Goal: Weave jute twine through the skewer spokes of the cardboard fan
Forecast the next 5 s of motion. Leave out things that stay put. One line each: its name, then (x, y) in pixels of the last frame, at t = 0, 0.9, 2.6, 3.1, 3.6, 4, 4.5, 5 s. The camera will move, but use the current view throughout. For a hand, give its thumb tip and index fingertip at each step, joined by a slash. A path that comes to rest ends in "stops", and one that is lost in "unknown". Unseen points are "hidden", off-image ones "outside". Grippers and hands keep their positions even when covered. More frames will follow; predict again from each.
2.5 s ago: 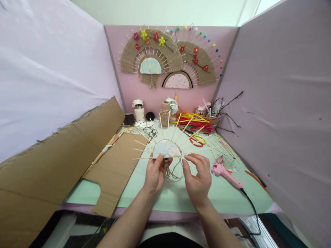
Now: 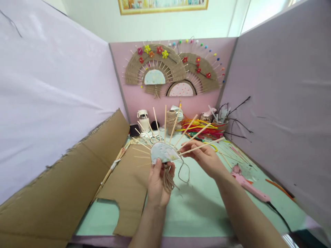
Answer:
cardboard fan with skewer spokes: (164, 152) (188, 142) (182, 149) (182, 153) (182, 153) (183, 152) (186, 154) (180, 155)
jute twine strand: (183, 169) (174, 160) (194, 181) (193, 184) (193, 180) (196, 170) (194, 167) (198, 176)
left hand: (160, 157)/(160, 159) (165, 158)/(160, 158) (184, 158)/(177, 146) (184, 159)/(181, 150) (184, 159)/(179, 148) (184, 158)/(182, 148) (191, 161)/(186, 149) (182, 157)/(181, 151)
right hand: (190, 145)/(182, 145) (196, 145)/(191, 147) (186, 165)/(186, 165) (186, 168)/(187, 171) (188, 165)/(188, 169) (194, 160)/(192, 163) (194, 156)/(191, 159) (190, 159)/(190, 164)

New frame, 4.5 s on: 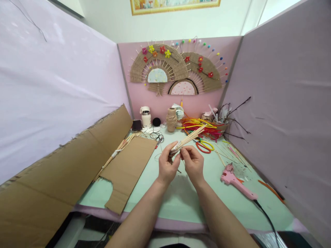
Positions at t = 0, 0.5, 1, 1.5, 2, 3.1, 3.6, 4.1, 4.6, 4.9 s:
cardboard fan with skewer spokes: (176, 147) (170, 147) (167, 145) (166, 144) (169, 145) (172, 145) (171, 149) stops
jute twine strand: (181, 158) (183, 166) (184, 148) (182, 147) (184, 147) (195, 159) (196, 161) (195, 162) (190, 168) (185, 170)
pink hot glue gun: (232, 179) (232, 179) (232, 179) (232, 179) (232, 179) (232, 179) (232, 176) (264, 162) (227, 163) (203, 165)
left hand: (179, 153)/(177, 143) (172, 148)/(172, 144) (169, 147)/(168, 141) (169, 146)/(167, 141) (175, 150)/(170, 140) (171, 149)/(176, 142) (171, 152)/(174, 148) stops
right hand: (182, 148)/(180, 151) (178, 150)/(178, 156) (199, 150)/(196, 154) (191, 150)/(189, 154) (189, 151)/(187, 156) (207, 165)/(208, 157) (228, 181)/(234, 179) (263, 168)/(258, 167) (229, 174)/(218, 172) (203, 176)/(196, 179)

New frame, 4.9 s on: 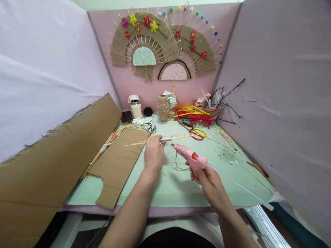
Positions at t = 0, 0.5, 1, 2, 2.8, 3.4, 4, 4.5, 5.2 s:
jute twine strand: (177, 160) (182, 160) (183, 160) (182, 160) (182, 160) (180, 160) (176, 157) (178, 156) (174, 146)
pink hot glue gun: (193, 160) (194, 157) (194, 156) (195, 156) (195, 156) (194, 156) (223, 152) (223, 162) (223, 162)
right hand: (195, 165)/(189, 168) (194, 163)/(188, 163) (195, 163)/(188, 163) (196, 163)/(190, 164) (196, 163)/(190, 164) (195, 163)/(189, 165) (221, 156)/(222, 154) (206, 155)/(206, 147) (176, 150)/(171, 146)

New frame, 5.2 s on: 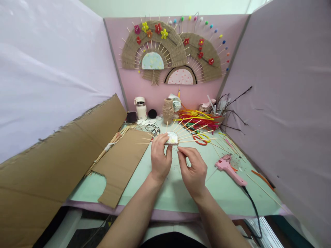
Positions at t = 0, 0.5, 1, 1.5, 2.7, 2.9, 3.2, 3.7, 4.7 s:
cardboard fan with skewer spokes: (171, 138) (171, 138) (173, 139) (178, 141) (175, 144) (175, 144) (176, 145) (176, 145) (168, 141)
jute twine strand: (179, 149) (179, 148) (181, 148) (182, 150) (180, 149) (181, 149) (182, 150) (184, 150) (192, 146)
left hand: (170, 144)/(171, 137) (171, 144)/(171, 137) (174, 145)/(172, 138) (179, 151)/(178, 139) (176, 148)/(175, 142) (177, 148)/(176, 142) (181, 151)/(178, 142) (181, 149)/(178, 144) (172, 143)/(169, 140)
right hand: (181, 153)/(177, 148) (183, 153)/(177, 146) (184, 151)/(183, 149) (185, 147)/(186, 147) (182, 149)/(182, 149) (184, 148)/(184, 148) (184, 147)/(185, 148) (185, 149)/(185, 150) (208, 152)/(209, 148)

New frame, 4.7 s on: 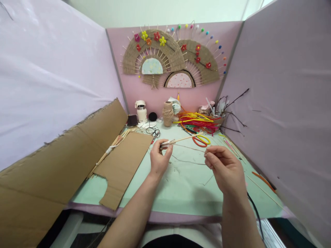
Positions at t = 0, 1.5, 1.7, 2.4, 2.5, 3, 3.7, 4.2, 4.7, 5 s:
cardboard fan with skewer spokes: (168, 143) (170, 143) (166, 143) (158, 139) (159, 138) (164, 142) (167, 142) (166, 143) (168, 144) (170, 143)
jute twine strand: (190, 148) (179, 157) (177, 153) (172, 141) (174, 142) (177, 160) (175, 154) (175, 152) (175, 151) (174, 154)
left hand: (171, 145)/(168, 142) (171, 148)/(168, 142) (167, 144)/(166, 141) (153, 139)/(155, 140) (155, 141)/(156, 139) (167, 146)/(165, 140) (168, 145)/(167, 141) (168, 144)/(167, 141) (170, 146)/(169, 141) (171, 149)/(169, 142)
right hand: (206, 153)/(207, 150) (181, 150)/(183, 155) (177, 149)/(180, 154) (176, 145)/(176, 143) (183, 144)/(183, 140) (173, 160)/(170, 148) (173, 155)/(170, 144) (174, 155)/(173, 143) (175, 155)/(173, 144) (175, 155)/(172, 149)

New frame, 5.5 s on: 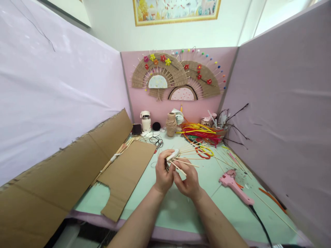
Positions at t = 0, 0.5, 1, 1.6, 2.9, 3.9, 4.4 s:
cardboard fan with skewer spokes: (173, 155) (171, 157) (170, 157) (169, 157) (172, 155) (164, 152) (164, 152)
jute twine strand: (176, 167) (176, 172) (172, 173) (172, 173) (177, 174) (186, 159) (185, 162)
left hand: (174, 162)/(172, 155) (171, 163)/(172, 157) (168, 164)/(170, 158) (166, 162)/(170, 157) (172, 159)/(173, 155) (166, 156)/(165, 151) (167, 157)/(164, 151)
right hand: (176, 171)/(173, 162) (179, 175)/(174, 165) (175, 175)/(169, 166) (175, 173)/(169, 165) (178, 157)/(176, 159) (208, 151)/(207, 149) (207, 155)/(206, 154)

